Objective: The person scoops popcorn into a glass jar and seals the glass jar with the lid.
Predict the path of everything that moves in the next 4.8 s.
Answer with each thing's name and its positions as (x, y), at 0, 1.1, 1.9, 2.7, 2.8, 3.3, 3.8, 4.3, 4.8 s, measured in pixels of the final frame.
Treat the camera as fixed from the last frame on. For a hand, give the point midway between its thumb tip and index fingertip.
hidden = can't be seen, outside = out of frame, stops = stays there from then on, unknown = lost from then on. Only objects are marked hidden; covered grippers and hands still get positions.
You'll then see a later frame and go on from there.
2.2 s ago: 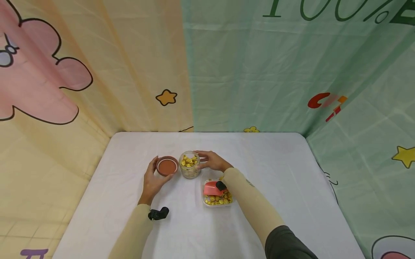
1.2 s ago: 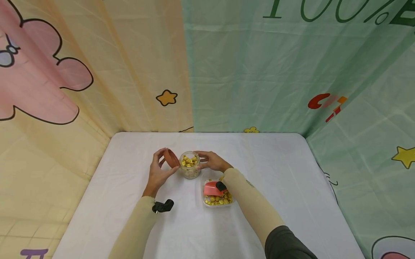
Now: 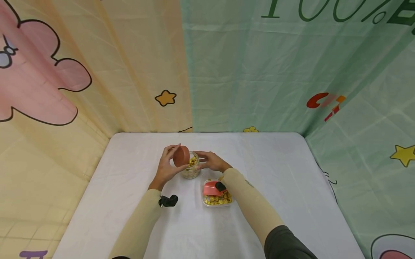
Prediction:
round brown jar lid: (182, 156) (187, 157) stops
left hand: (182, 155) (187, 156) (190, 158) (191, 158) (191, 158) (188, 159) stops

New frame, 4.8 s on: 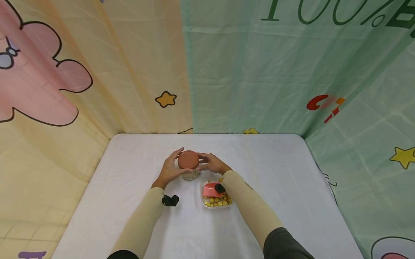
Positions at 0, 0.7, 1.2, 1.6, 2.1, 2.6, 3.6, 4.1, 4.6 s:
left hand: (187, 160) (183, 166) (184, 172) stops

